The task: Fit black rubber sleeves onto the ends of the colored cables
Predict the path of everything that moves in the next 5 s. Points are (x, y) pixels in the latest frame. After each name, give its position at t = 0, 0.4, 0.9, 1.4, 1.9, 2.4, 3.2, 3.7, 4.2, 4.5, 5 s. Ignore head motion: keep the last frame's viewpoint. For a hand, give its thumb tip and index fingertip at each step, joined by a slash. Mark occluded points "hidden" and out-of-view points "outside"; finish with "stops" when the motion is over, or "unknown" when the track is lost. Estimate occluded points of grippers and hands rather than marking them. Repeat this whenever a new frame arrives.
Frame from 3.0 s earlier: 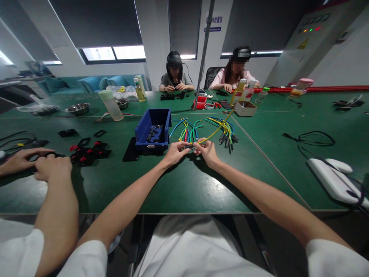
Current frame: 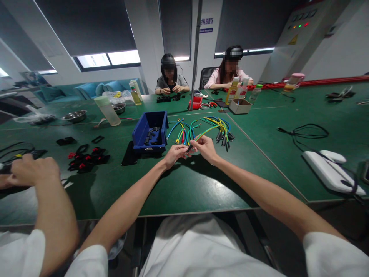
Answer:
green and yellow cable: (212, 128) (212, 128) (213, 124) (209, 117) (215, 107) (228, 111) (222, 122) stops
black rubber sleeve: (189, 148) (190, 149) (189, 147) (190, 148) (205, 138) (221, 135) (226, 138) stops
left hand: (188, 149)/(193, 150) (191, 152)/(191, 154) (190, 150)/(191, 151) (191, 150)/(187, 150) (187, 152)/(187, 145) (187, 153)/(186, 146) (185, 153)/(185, 146) (185, 153)/(186, 147) stops
right hand: (191, 141)/(194, 143) (189, 144)/(193, 146) (190, 142)/(189, 140) (191, 142)/(192, 142) (205, 130)/(206, 129) (224, 127)/(224, 126) (227, 131)/(228, 130) (228, 133)/(229, 132) (228, 133)/(229, 135) (227, 133)/(229, 135) (226, 133)/(230, 131)

